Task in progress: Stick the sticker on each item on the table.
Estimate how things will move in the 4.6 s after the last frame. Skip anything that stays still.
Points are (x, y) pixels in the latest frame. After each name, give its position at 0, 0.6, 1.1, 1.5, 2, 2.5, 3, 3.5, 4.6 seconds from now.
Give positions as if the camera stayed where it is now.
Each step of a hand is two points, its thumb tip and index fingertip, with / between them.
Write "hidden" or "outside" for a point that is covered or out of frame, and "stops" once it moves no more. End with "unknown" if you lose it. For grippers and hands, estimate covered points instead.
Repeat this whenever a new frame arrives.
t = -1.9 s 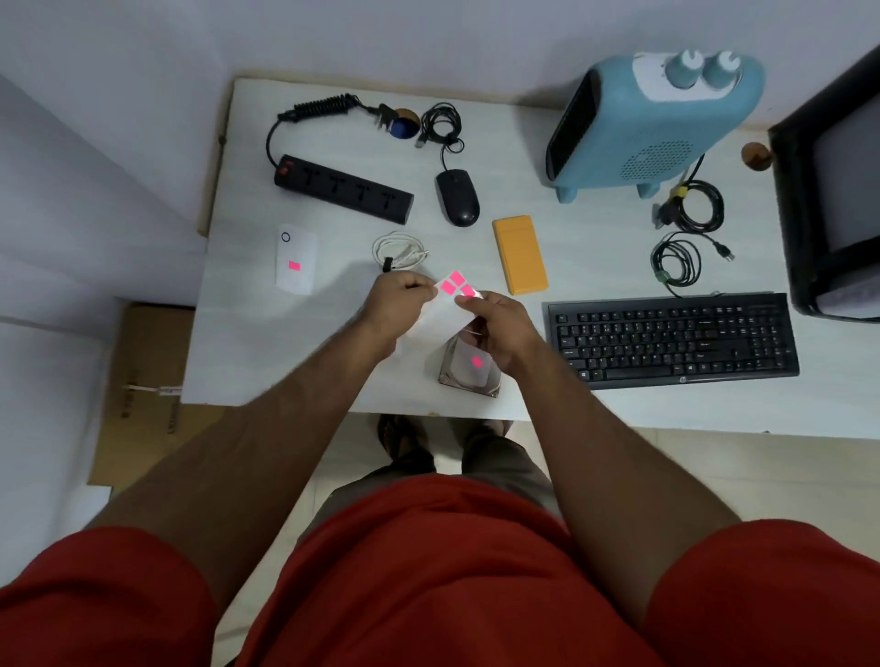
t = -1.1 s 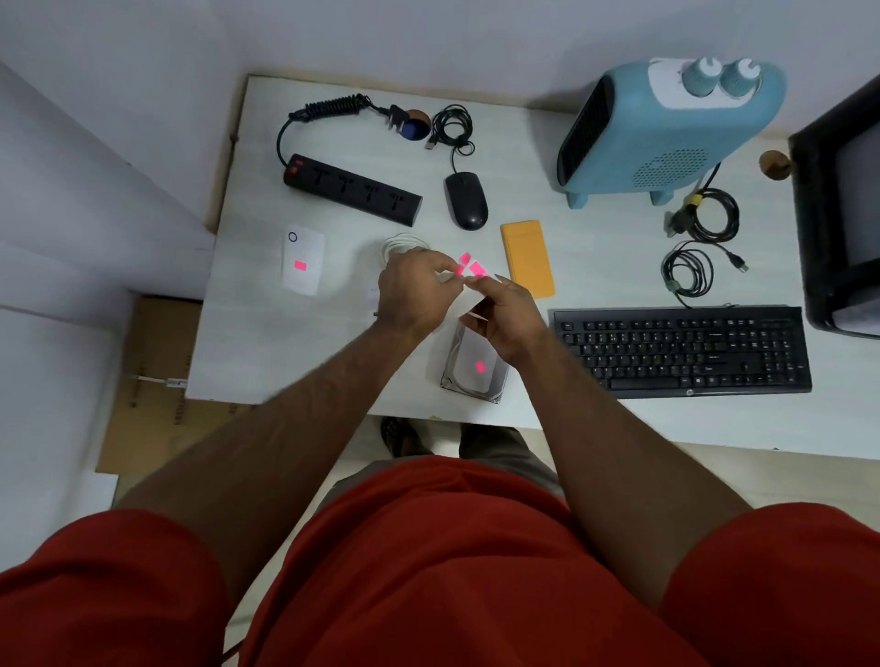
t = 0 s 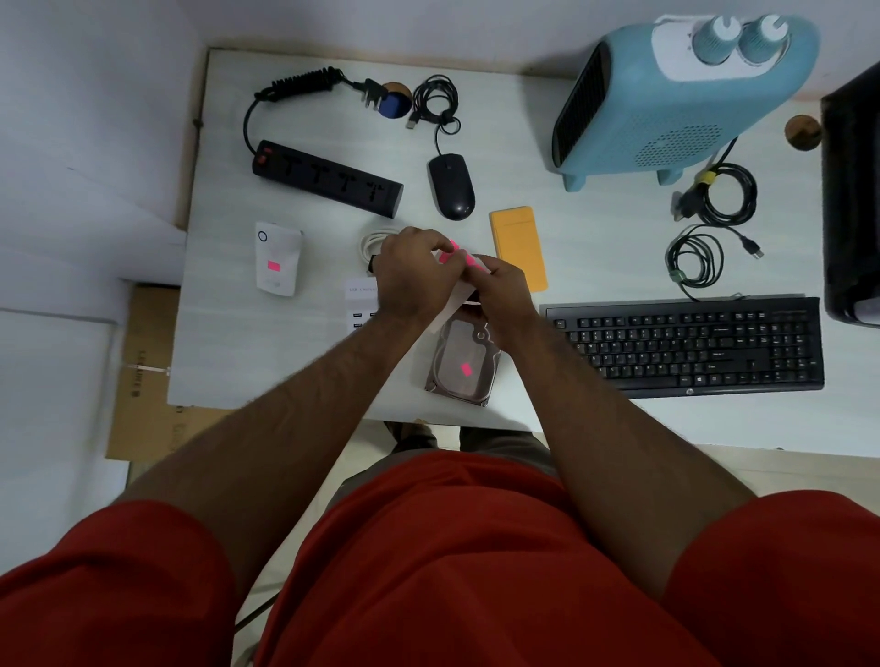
white sticker backing sheet: (461, 275) (455, 287) (469, 348) (466, 334) stops
small pink sticker: (444, 257) (453, 265) hidden hidden hidden hidden hidden (449, 180) (456, 184)
small pink sticker: (454, 246) (457, 249) (472, 323) (456, 298) (456, 298) (456, 298) hidden hidden hidden
small pink sticker: (469, 259) (470, 261) (484, 315) (482, 311) (482, 311) (482, 311) hidden hidden hidden
left hand: (462, 244)/(452, 248) (448, 251)/(454, 260) (453, 281)/(453, 285) (456, 251)/(457, 260) (424, 189)/(424, 201) (435, 178)/(438, 184) (451, 178)/(448, 183) (439, 197)/(445, 182) (446, 216)/(455, 186)
right hand: (461, 258)/(448, 270) (460, 267)/(453, 269) (474, 322)/(478, 314) (480, 262)/(494, 253) (433, 198)/(472, 161) (471, 179)/(448, 178) (469, 174)/(448, 172) (464, 168)/(439, 176) (477, 179)/(447, 180)

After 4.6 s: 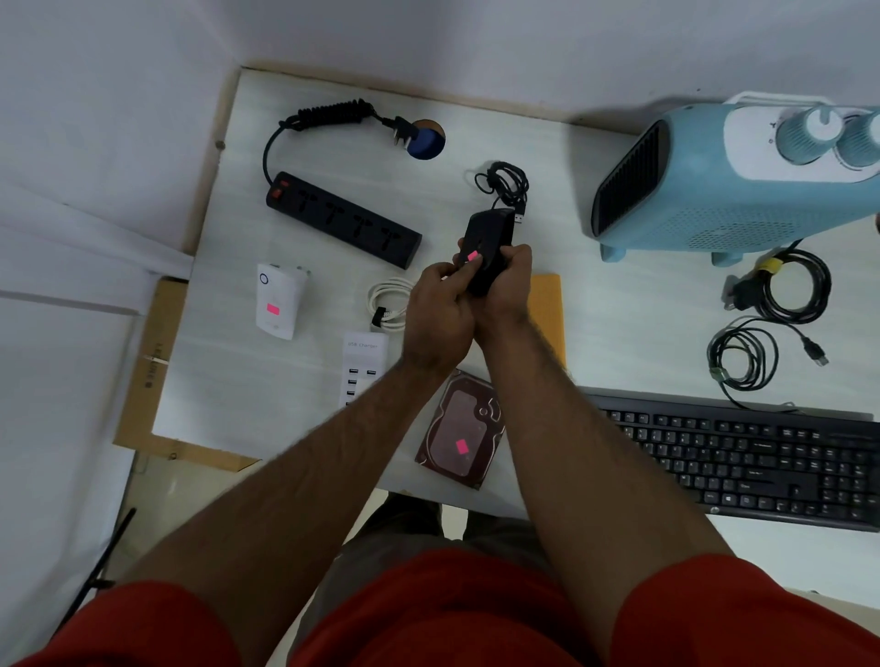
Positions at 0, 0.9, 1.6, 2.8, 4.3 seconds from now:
white sticker backing sheet: (464, 415) (464, 415) (377, 414) (435, 381) (435, 361)
black wired mouse: (487, 249) (471, 277) stops
small pink sticker: hidden hidden hidden (456, 341) (444, 326)
small pink sticker: hidden hidden hidden (470, 358) (456, 332)
left hand: (456, 292)/(472, 255) (396, 322)/(406, 315) (365, 418)/(356, 392) (434, 351)/(425, 337) (406, 333)/(406, 339)
right hand: (498, 248)/(467, 242) (433, 313)/(478, 282) (382, 414)/(391, 397) (445, 358)/(438, 352) (445, 336)/(454, 336)

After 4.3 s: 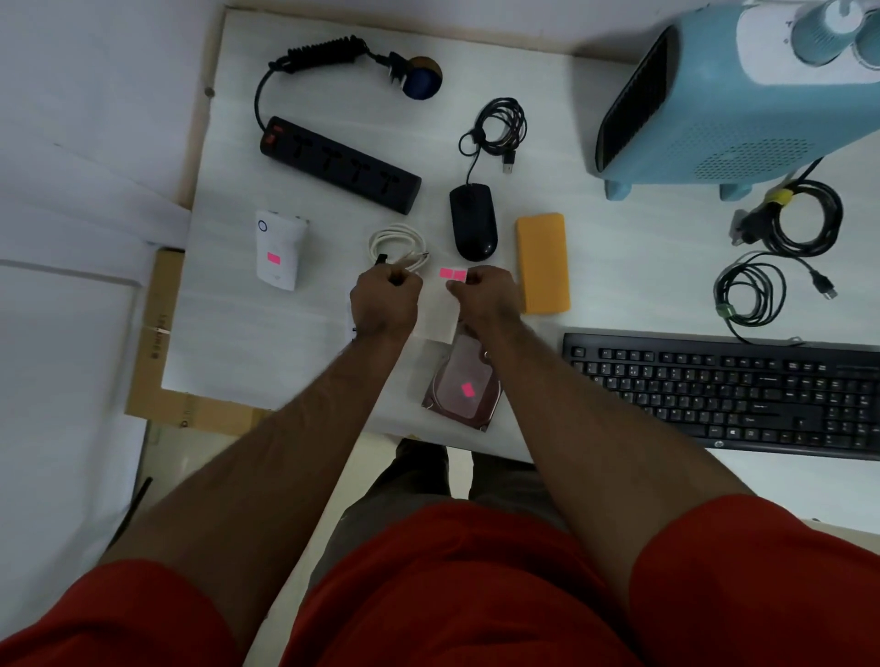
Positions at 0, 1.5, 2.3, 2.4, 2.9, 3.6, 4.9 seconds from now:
white sticker backing sheet: (439, 305) (418, 304) stops
black power strip: (341, 165) (319, 139) (334, 130) (335, 133) (337, 131) (339, 143) (360, 154)
small pink sticker: (447, 272) (420, 270) stops
small pink sticker: (459, 275) (432, 270) stops
left hand: (408, 275)/(409, 282) (324, 167)/(330, 174) (331, 164)/(334, 166) (335, 165)/(338, 171) (338, 181)/(336, 163) (325, 196)/(330, 175) (369, 221)/(380, 232)
right hand: (448, 280)/(457, 281) (353, 172)/(355, 154) (371, 154)/(341, 166) (372, 155)/(342, 169) (366, 152)/(335, 165) (367, 162)/(338, 174) (413, 228)/(418, 218)

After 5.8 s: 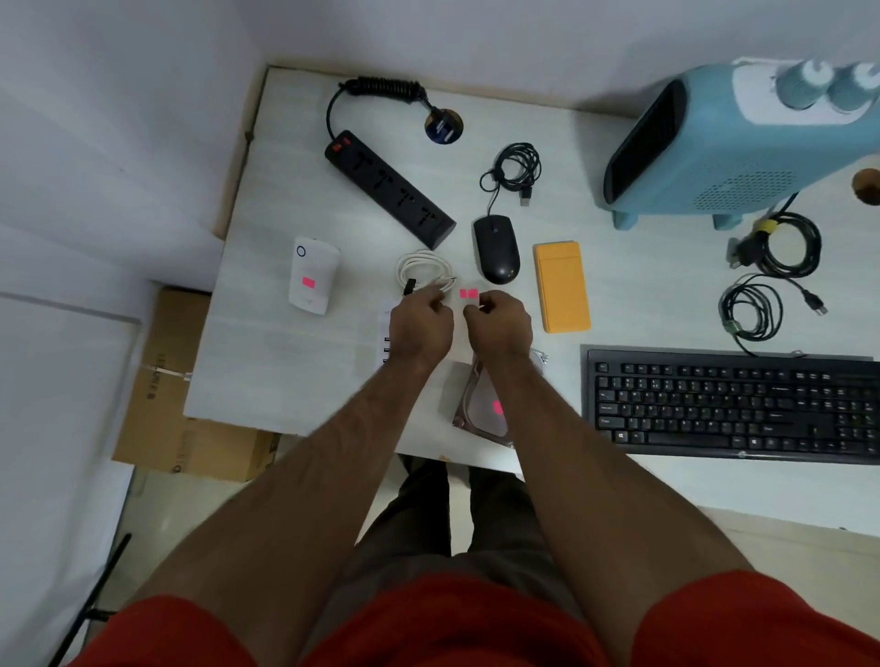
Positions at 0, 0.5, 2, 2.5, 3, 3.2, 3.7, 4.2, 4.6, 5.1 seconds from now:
white sticker backing sheet: (461, 325) (498, 347) (527, 407) (513, 385) (506, 387) (517, 398) stops
black keyboard: (740, 404) (740, 404) (740, 404) (740, 404) (740, 404) (740, 404) (738, 404) (844, 407) outside outside
small pink sticker: (463, 293) (504, 327) (534, 352) (512, 331) hidden hidden hidden hidden hidden hidden
small pink sticker: (473, 293) (512, 340) hidden (538, 345) (521, 354) stops
left hand: (437, 304)/(439, 288) (490, 337)/(498, 319) (528, 360)/(530, 357) (507, 338)/(511, 340) (510, 354)/(514, 356) (542, 360)/(549, 364) (604, 378)/(610, 384) (694, 358)/(703, 367) outside outside
right hand: (469, 309)/(468, 312) (497, 351)/(498, 353) (533, 361)/(533, 368) (529, 350)/(534, 363) (534, 373)/(541, 368) (565, 394)/(584, 378) (581, 415)/(639, 380) (740, 404)/(798, 358) outside outside

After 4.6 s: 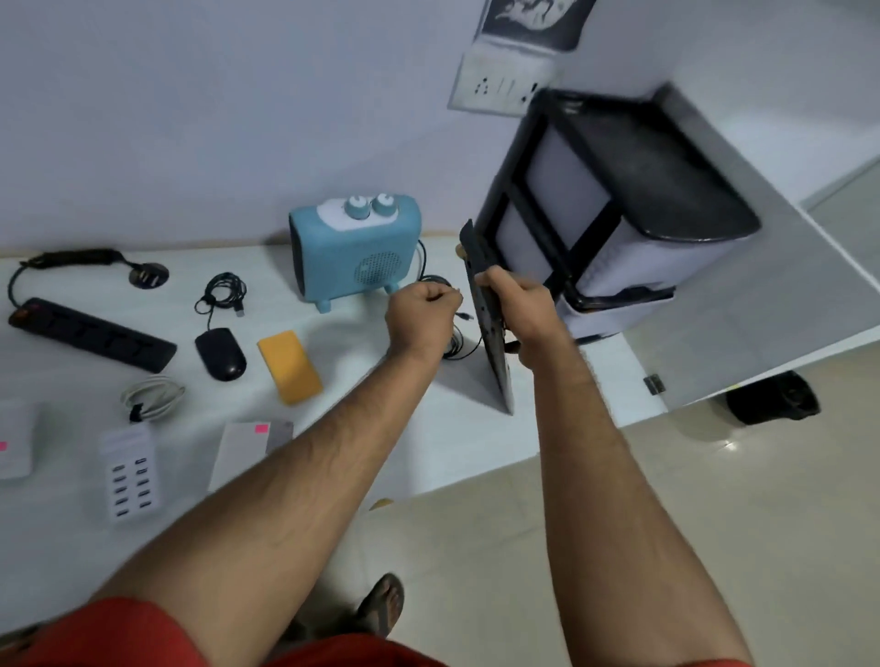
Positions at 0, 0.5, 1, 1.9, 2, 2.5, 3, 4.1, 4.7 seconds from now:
black keyboard: (488, 319) (509, 314) (512, 323) (517, 319) (517, 318) (517, 318) (515, 320) (450, 399) (445, 402)
left hand: (457, 295)/(462, 301) (503, 279)/(508, 284) (512, 280)/(510, 283) (515, 320)/(537, 280) (515, 321)/(539, 283) (518, 309)/(544, 276) (524, 316)/(549, 271) (354, 384)/(364, 391) (327, 414)/(327, 416)
right hand: (479, 283)/(481, 297) (521, 263)/(508, 280) (523, 261)/(510, 281) (535, 257)/(524, 283) (534, 257)/(522, 284) (536, 252)/(519, 272) (532, 255)/(515, 280) (357, 423)/(381, 387) (346, 434)/(349, 419)

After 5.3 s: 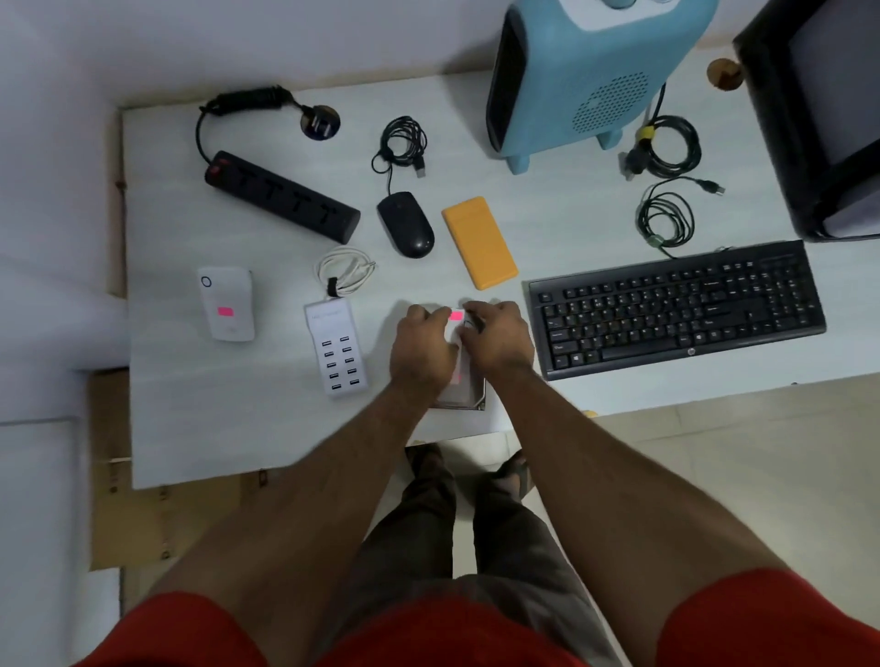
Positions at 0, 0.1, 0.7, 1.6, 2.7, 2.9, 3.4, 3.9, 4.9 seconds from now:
white sticker backing sheet: (455, 344) (455, 345) (466, 323) (508, 278) (510, 289) stops
blue fan heater: (594, 76) (594, 76) (594, 76) (594, 76) (594, 76) (599, 52) (598, 46) (606, 52) (644, 50)
small pink sticker: (457, 315) (455, 315) (467, 298) (520, 222) (494, 82) (484, 89) (484, 76) (503, 56) outside
left hand: (452, 346)/(446, 316) (451, 348)/(448, 314) (462, 305)/(464, 293) (513, 223)/(511, 233) (476, 90)/(488, 86) (469, 96)/(479, 93) (470, 87)/(481, 80) (489, 63)/(499, 61) outside
right hand: (464, 326)/(466, 304) (461, 324)/(458, 308) (472, 304)/(469, 308) (529, 240)/(522, 243) (538, 66)/outside (522, 70)/(507, 32) (538, 80)/outside (559, 73)/outside outside

